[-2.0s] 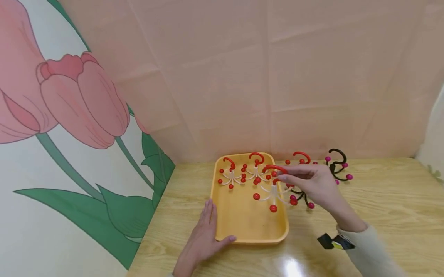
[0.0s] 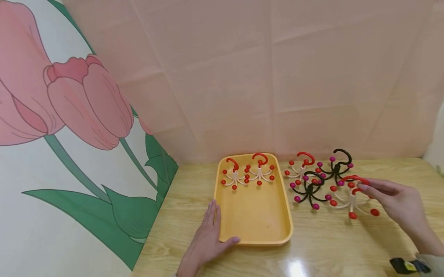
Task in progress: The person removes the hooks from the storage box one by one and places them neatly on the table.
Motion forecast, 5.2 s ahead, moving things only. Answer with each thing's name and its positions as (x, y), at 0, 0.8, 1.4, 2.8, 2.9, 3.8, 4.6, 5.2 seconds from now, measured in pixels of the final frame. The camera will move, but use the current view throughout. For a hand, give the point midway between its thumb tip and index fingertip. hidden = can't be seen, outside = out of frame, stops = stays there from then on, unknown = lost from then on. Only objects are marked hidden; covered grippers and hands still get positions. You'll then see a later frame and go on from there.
right hand: (370, 184) (370, 184) (370, 185) (278, 157) (274, 156) (271, 160) (272, 159) (274, 153)

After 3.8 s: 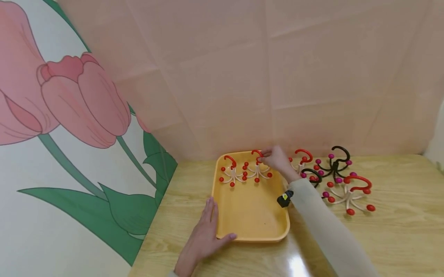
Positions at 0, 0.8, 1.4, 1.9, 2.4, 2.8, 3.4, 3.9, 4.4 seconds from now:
white multi-arm hook with red handle and beads: (257, 168) (257, 167) (258, 163) (264, 164) (286, 182) (307, 197) (317, 210) (318, 213) (315, 213)
right hand: (268, 157) (269, 156) (271, 151) (280, 151) (302, 165) (325, 181) (337, 194) (336, 198) (334, 199)

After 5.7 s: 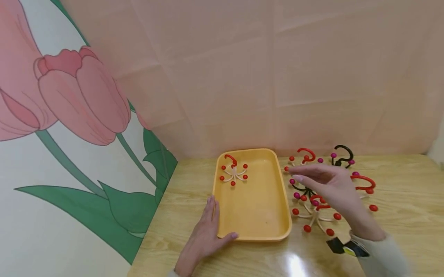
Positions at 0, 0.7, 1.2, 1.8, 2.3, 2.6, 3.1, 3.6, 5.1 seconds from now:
white multi-arm hook with red handle and beads: (234, 171) (234, 171) (234, 171) (234, 171) (233, 171) (233, 170) (231, 166) (237, 165) (325, 191)
right hand: (302, 174) (251, 158) (243, 158) (241, 163) (239, 161) (239, 160) (238, 155) (242, 153) (356, 176)

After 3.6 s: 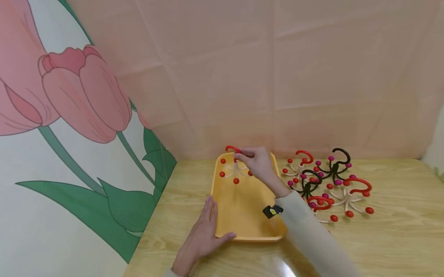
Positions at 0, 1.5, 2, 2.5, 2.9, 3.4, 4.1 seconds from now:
white multi-arm hook with red handle and beads: (237, 165) (322, 191) (359, 218) (363, 229) (361, 232) (360, 231) (359, 229)
right hand: (241, 154) (352, 178) (390, 200) (390, 216) (386, 220) (385, 221) (383, 217)

